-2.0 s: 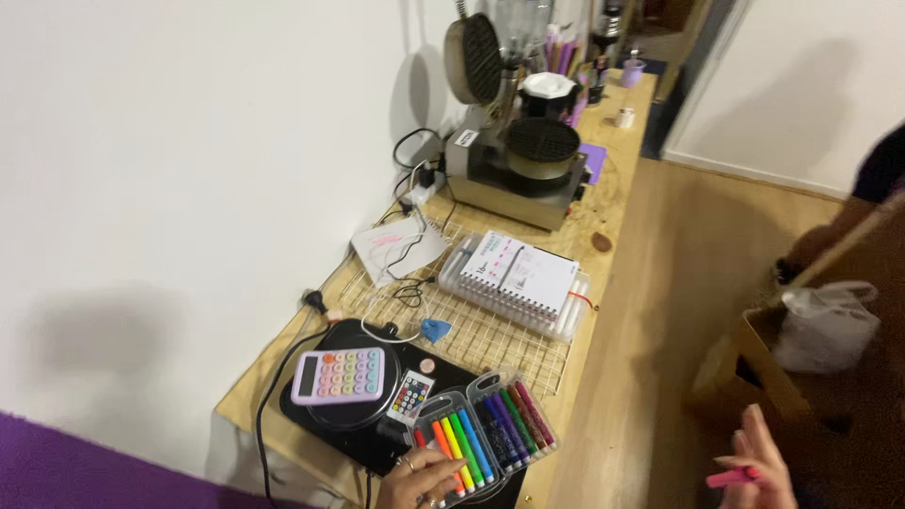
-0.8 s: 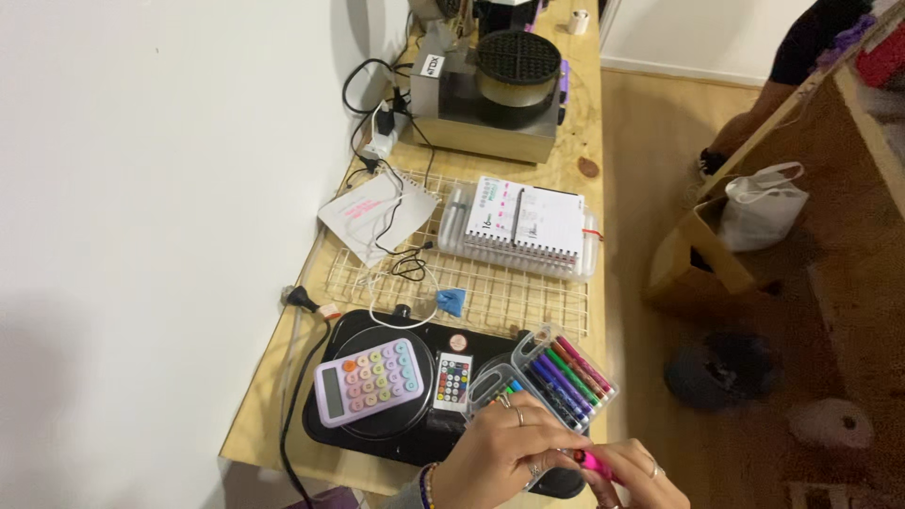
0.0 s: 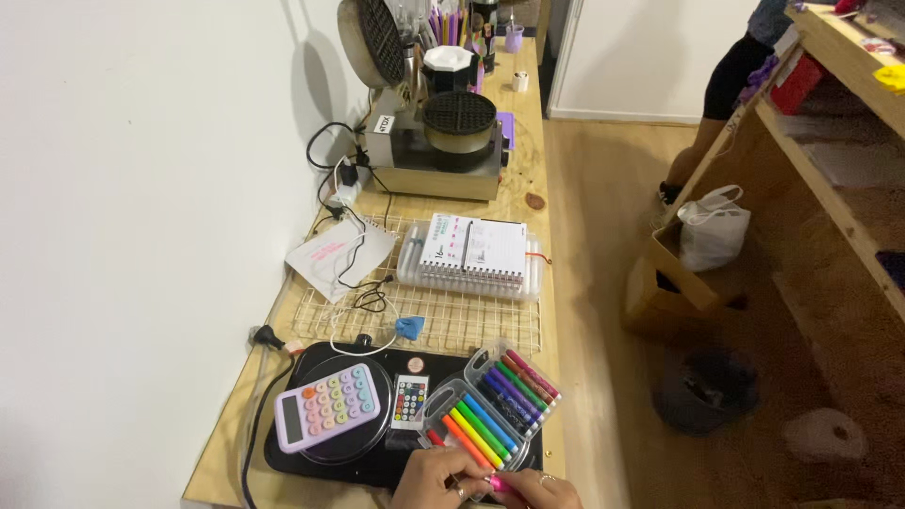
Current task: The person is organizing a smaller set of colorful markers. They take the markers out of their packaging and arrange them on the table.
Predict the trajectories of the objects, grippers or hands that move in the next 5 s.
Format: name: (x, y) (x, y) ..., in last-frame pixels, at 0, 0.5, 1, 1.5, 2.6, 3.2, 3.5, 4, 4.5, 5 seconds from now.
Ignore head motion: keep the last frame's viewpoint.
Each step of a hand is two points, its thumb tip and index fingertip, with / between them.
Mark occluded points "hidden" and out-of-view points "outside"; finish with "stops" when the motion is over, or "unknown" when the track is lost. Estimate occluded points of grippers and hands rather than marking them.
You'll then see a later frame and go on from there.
pink marker: (498, 484) (461, 463) (452, 463) (437, 449) (454, 438) (455, 456) stops
orange marker: (467, 443) (467, 443) (467, 443) (467, 443) (467, 443) (467, 443) (467, 443) (467, 443) (472, 451) (487, 442)
orange marker cap: (448, 421) (448, 421) (448, 421) (448, 421) (448, 421) (448, 421) (448, 421) (448, 421) (450, 431) (462, 439)
left hand: (490, 495)/(484, 484) (440, 452)/(441, 449) (429, 432)/(433, 429) (422, 430)/(430, 424) (448, 436)/(432, 427) (456, 435)/(444, 406) (459, 443)/(442, 412) (458, 435)/(439, 416) (454, 431)/(453, 418) (451, 444)/(472, 434)
right hand: (492, 503)/(497, 486) (479, 487)/(485, 470) unknown

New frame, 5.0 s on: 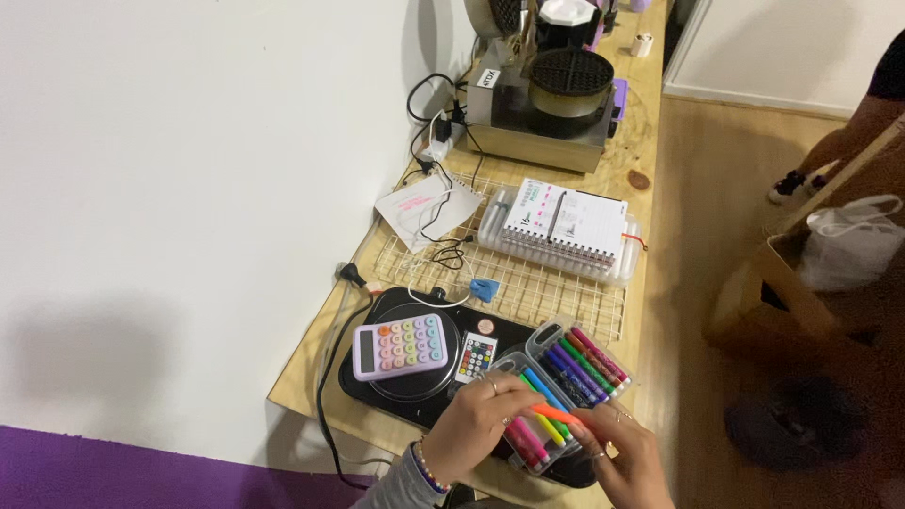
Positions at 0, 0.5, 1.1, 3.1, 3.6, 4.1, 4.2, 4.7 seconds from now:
orange marker: (557, 416) (708, 428) (697, 439) (559, 451) (559, 463) (600, 436) (612, 431) (610, 430)
orange marker cap: (532, 407) (472, 365) (502, 393) hidden hidden (593, 432) (607, 428) (607, 429)
left hand: (521, 409)/(546, 405) (466, 373)/(478, 364) (500, 401)/(506, 395) (563, 460)/(553, 451) (550, 457)/(536, 457) (491, 394)/(492, 423) (491, 385)/(497, 412) (576, 429)/(576, 414)
right hand: (573, 436)/(566, 427) (708, 444)/(701, 420) (705, 450)/(708, 434) unknown

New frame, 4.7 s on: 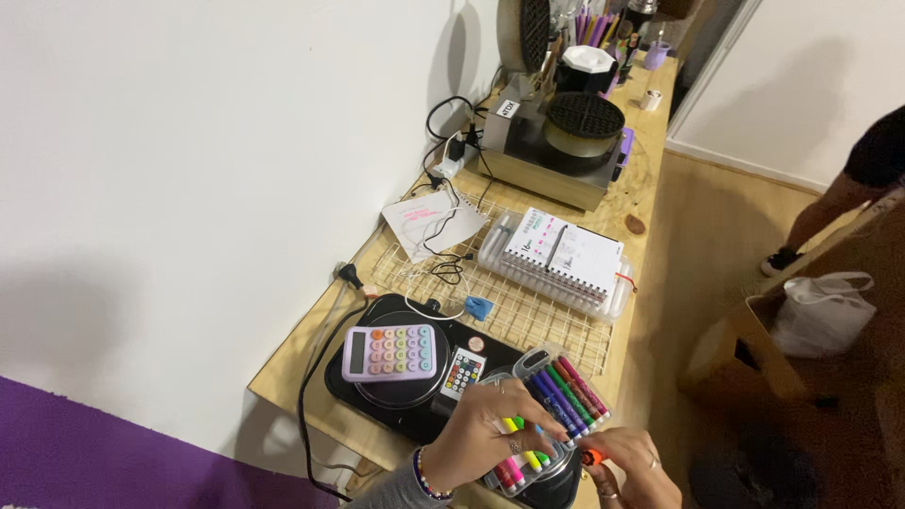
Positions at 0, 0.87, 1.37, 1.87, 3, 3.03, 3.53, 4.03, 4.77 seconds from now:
orange marker: (591, 458) (642, 507) outside outside (542, 463) (542, 462) (503, 441) (501, 422) (517, 434)
orange marker cap: (588, 457) hidden hidden hidden (505, 421) (504, 419) (492, 417) (490, 421) (494, 427)
left hand: (561, 451)/(563, 436) (564, 487)/(562, 473) (565, 503)/(567, 493) (565, 486)/(564, 481) (487, 415)/(500, 415) (484, 410)/(504, 407) (463, 429)/(482, 408) (466, 435)/(487, 416) (487, 432)/(489, 419)
right hand: (588, 468)/(587, 450) (564, 490)/(570, 480) (570, 503)/(572, 484) (558, 488)/(567, 471) (536, 474)/(537, 470) (537, 478)/(544, 470) (525, 479)/(524, 471) (518, 479)/(522, 473) outside/(518, 471)

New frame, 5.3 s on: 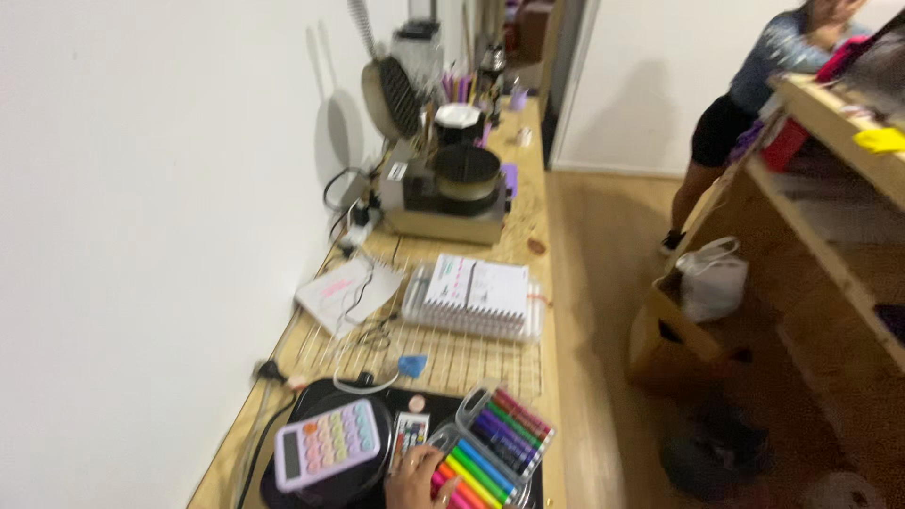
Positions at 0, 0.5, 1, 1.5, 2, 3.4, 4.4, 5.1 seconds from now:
yellow marker: (472, 482) (472, 482) (479, 498) (503, 497) (592, 454) outside outside outside
yellow marker cap: (452, 462) (452, 462) (466, 473) (438, 460) (407, 446) hidden (478, 508) (479, 506)
left hand: (465, 478)/(448, 454) (459, 475)/(447, 449) (463, 477)/(464, 454) (487, 501)/(489, 497) (410, 464)/(418, 449) outside (509, 508)/(507, 501) outside/(510, 473)

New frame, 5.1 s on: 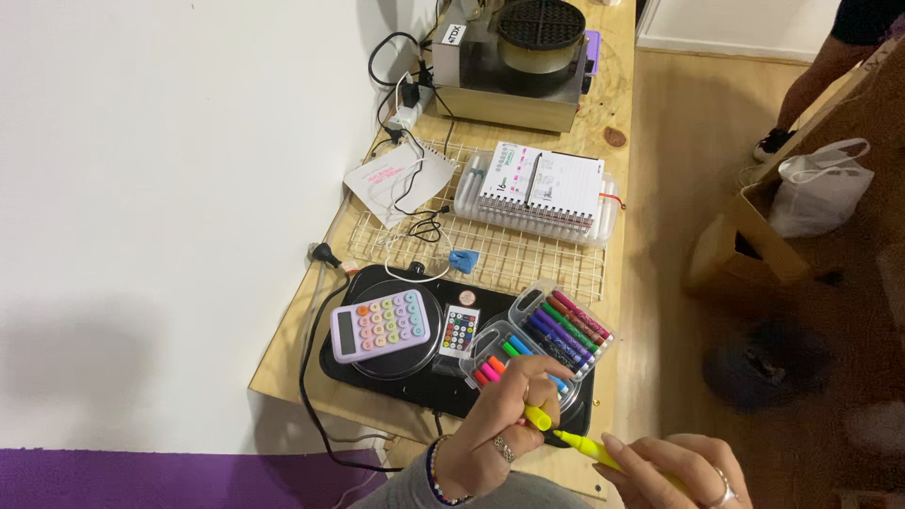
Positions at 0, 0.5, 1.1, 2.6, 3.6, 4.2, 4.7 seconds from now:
yellow marker: (597, 451) (578, 437) (585, 402) (558, 413) (601, 433) (588, 439) (562, 427)
yellow marker cap: (537, 417) (567, 429) hidden hidden (598, 458) hidden hidden
left hand: (544, 437)/(571, 385) (562, 450)/(586, 422) (557, 411)/(574, 400) (553, 414)/(554, 406) (543, 413)/(545, 410) (568, 432)/(583, 425) (557, 428)/(558, 412)
right hand: (599, 465)/(610, 441) (584, 445)/(585, 425) (592, 417)/(589, 407) (553, 421)/(562, 426) (604, 437)/(583, 433) (587, 431)/(579, 428) (560, 425)/(564, 413)

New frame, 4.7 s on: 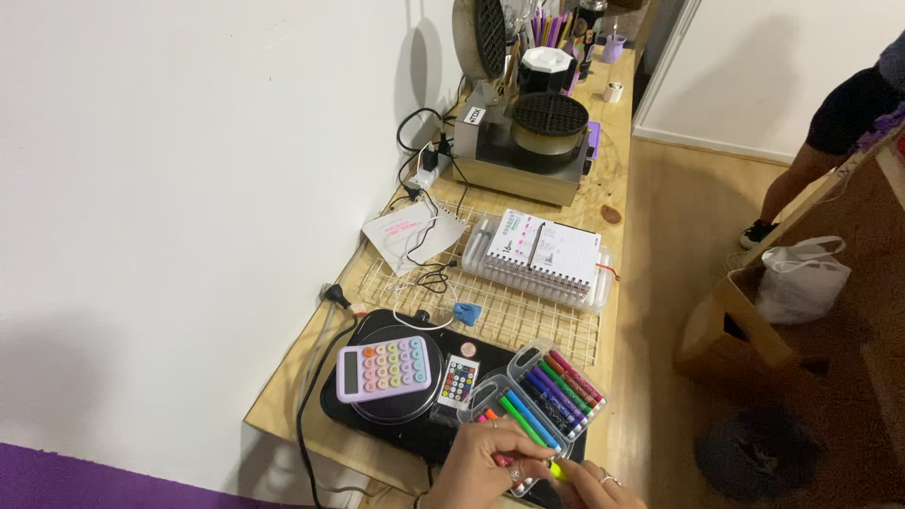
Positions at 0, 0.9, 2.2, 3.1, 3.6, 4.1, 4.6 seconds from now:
yellow marker: (559, 472) (514, 428) (519, 429) (523, 435) stops
light green marker: (525, 424) (525, 424) (525, 424) (525, 424) (524, 423) (523, 421) (549, 431)
left hand: (554, 475)/(555, 459) (495, 405)/(498, 404) (503, 411)/(494, 404) (511, 428)/(491, 400) (511, 419)/(496, 412) (509, 413)/(495, 405) (532, 419)/(533, 415)
right hand: (553, 478)/(559, 466) (538, 470)/(538, 454) (527, 492)/(536, 457) (521, 485)/(531, 453) (521, 491)/(535, 456) (519, 499)/(537, 447) (556, 465)/(557, 451)

